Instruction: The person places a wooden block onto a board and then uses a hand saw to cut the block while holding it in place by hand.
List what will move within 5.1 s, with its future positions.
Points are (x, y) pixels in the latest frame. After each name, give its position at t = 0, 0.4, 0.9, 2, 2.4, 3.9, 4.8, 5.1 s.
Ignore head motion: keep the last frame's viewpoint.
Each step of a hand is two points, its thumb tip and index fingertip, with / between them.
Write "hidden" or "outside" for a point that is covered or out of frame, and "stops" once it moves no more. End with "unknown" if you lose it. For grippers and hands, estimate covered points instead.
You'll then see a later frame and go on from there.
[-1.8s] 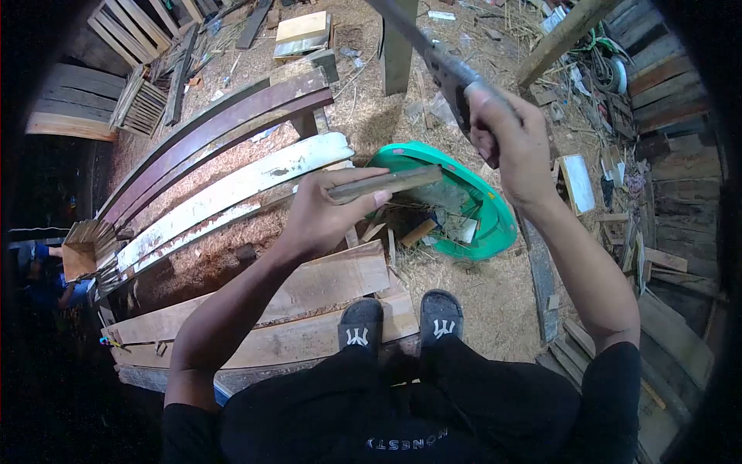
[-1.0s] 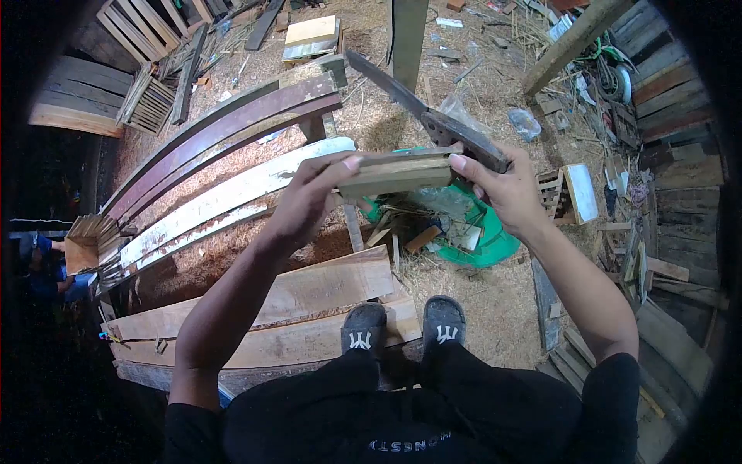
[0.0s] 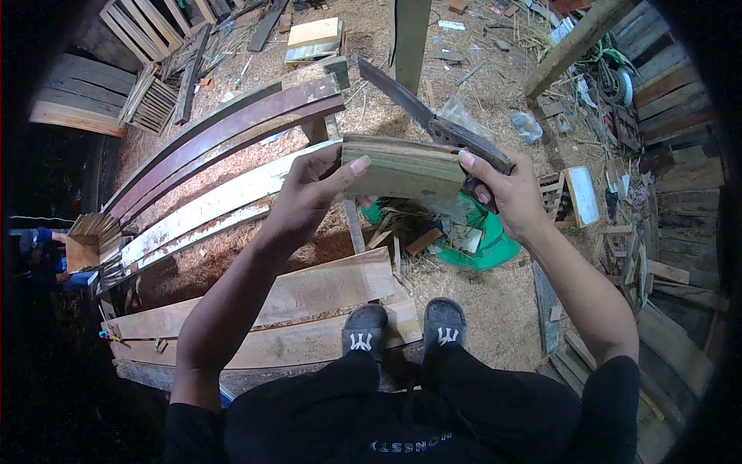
wooden block: (402, 169) (401, 160) (396, 158) (397, 160) (396, 159) (343, 164) (348, 156) (349, 153)
hand saw: (431, 119) (429, 131) (440, 153) (441, 153) (440, 153) (419, 149) (418, 155) (401, 156)
left hand: (363, 160)/(375, 159) (343, 143)/(349, 127) (337, 142)/(344, 127) (332, 139)/(343, 124) (333, 138)/(343, 123) (326, 145)/(326, 138) (339, 133)/(333, 130) (337, 128)/(332, 128)
right hand: (463, 158)/(460, 164) (458, 162)/(452, 168) (453, 175)/(452, 185) (452, 175)/(449, 182) (452, 175)/(448, 181) (438, 171)/(434, 174) (449, 160)/(444, 183) (423, 174)/(416, 186)

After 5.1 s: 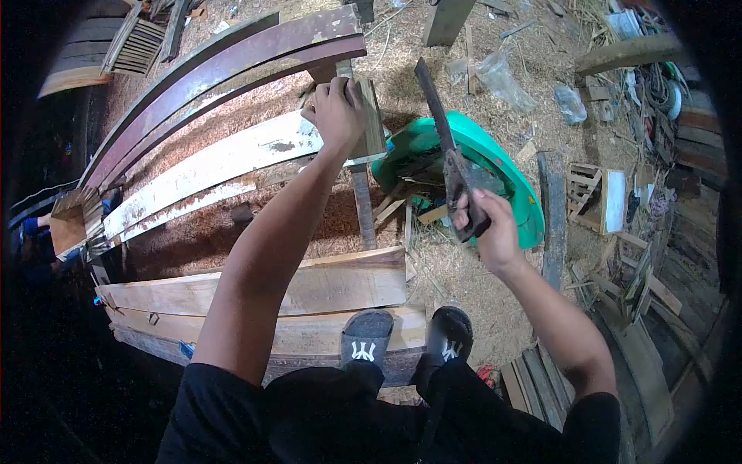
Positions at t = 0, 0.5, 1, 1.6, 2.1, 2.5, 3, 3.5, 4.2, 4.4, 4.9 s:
hand saw: (450, 154) (413, 142) (392, 150) (389, 154) (390, 148) (389, 143) (393, 170) (387, 136) (388, 132) (392, 165) (391, 140)
right hand: (477, 190)/(463, 205) (437, 178)/(423, 205) (414, 186)/(405, 215) (408, 198)/(407, 225) (408, 186)/(404, 215) (411, 179)/(406, 210) (410, 218)/(406, 243) (409, 178)/(406, 210) (407, 172)/(407, 204) (411, 205)/(407, 234) (413, 176)/(410, 208)

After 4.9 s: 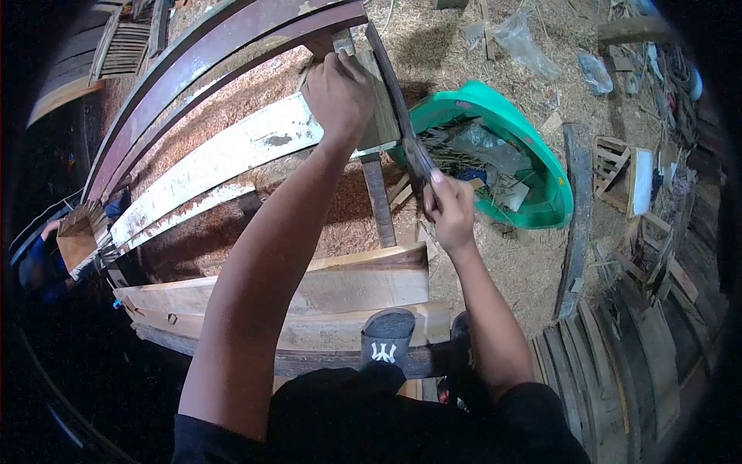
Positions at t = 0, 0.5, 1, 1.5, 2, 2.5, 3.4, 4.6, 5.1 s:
hand saw: (407, 128) (408, 127) (406, 134) (405, 134) (406, 134) (404, 129) (398, 109) (404, 130) (399, 109)
right hand: (436, 172)/(433, 210) (439, 175)/(426, 198) (427, 186)/(422, 156) (425, 189)/(421, 165) (426, 183)/(423, 156) (422, 178)/(419, 149) (414, 155)/(413, 130) (419, 182)/(420, 155) (411, 151)/(414, 127)

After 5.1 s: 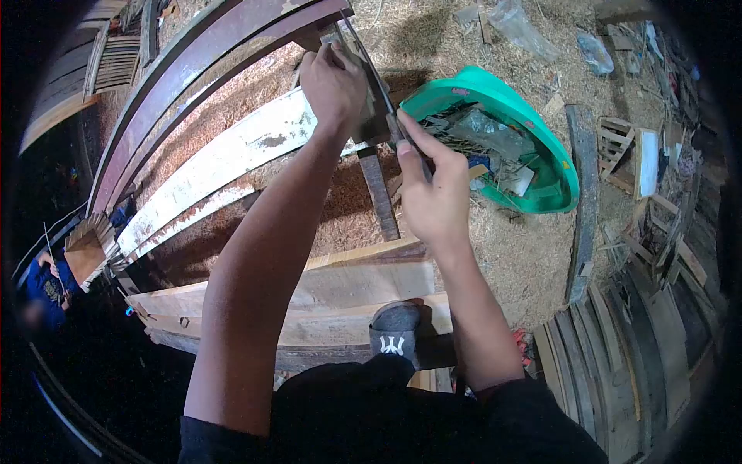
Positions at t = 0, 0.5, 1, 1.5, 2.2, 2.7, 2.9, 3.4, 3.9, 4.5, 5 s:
hand saw: (388, 102) (397, 132) (385, 94) (398, 134) (399, 141) (387, 98) (396, 135) (386, 96) (395, 137) (399, 133) (389, 99)
right hand: (403, 145)/(407, 120) (414, 186)/(412, 157) (402, 137)/(402, 112) (414, 185)/(416, 151) (413, 190)/(415, 158) (403, 144)/(405, 118) (411, 191)/(413, 161) (399, 134)/(402, 106) (411, 188)/(414, 155) (412, 181)/(413, 148) (401, 137)/(404, 115)

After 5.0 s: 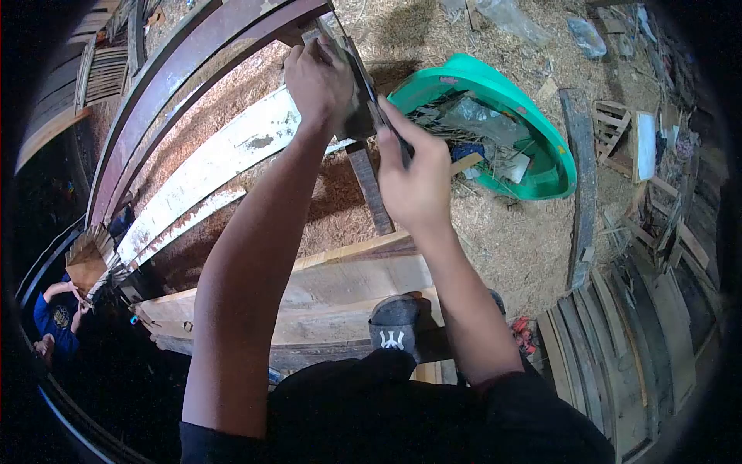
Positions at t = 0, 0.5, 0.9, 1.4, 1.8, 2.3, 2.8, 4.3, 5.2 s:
wooden block: (358, 94) (358, 92) (357, 91) (362, 89) (362, 86) (363, 89) (362, 88) (379, 99) (374, 95)
hand saw: (370, 93) (383, 129) (380, 126) (360, 91) (368, 113) (360, 99) (371, 127) (384, 114) (396, 143)
left hand: (325, 41)/(325, 45) (325, 43)/(326, 49) (324, 41)/(324, 47) (324, 42)/(323, 45) (328, 48)/(323, 46) (322, 44)/(324, 48) (317, 42)/(319, 49) (347, 61)/(341, 56) (339, 51)/(338, 58)
right hand: (384, 131)/(386, 108) (399, 177)/(395, 147) (395, 176)/(396, 146) (380, 139)/(385, 113) (387, 160)/(389, 127) (381, 140)/(385, 112) (394, 177)/(395, 146) (407, 154)/(409, 123) (412, 185)/(411, 151)

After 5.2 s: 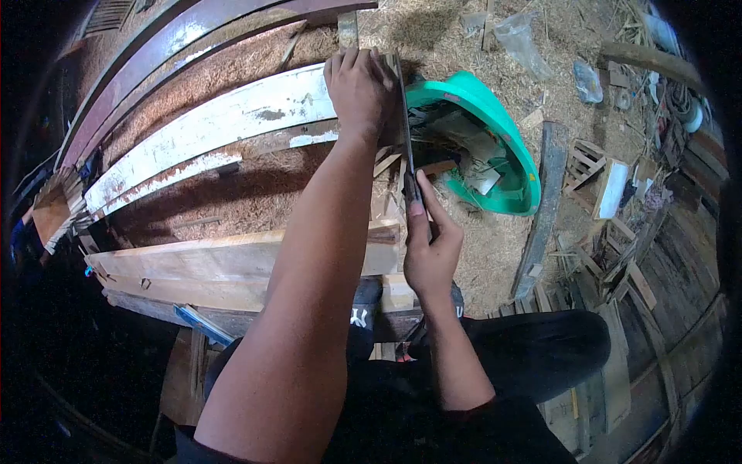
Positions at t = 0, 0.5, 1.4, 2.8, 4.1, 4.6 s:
hand saw: (409, 154) (409, 111) (416, 162) (415, 161) (410, 126) (410, 164)
left hand: (375, 54)/(371, 59) (381, 58)/(376, 57) (379, 62)/(375, 61) (385, 68)/(377, 62) (383, 58)/(379, 60) (381, 57)/(374, 61)
right hand: (415, 192)/(419, 163) (420, 147)/(423, 124) (420, 210)/(422, 186) (421, 201)/(426, 177) (419, 171)/(421, 148) (419, 210)/(422, 183)

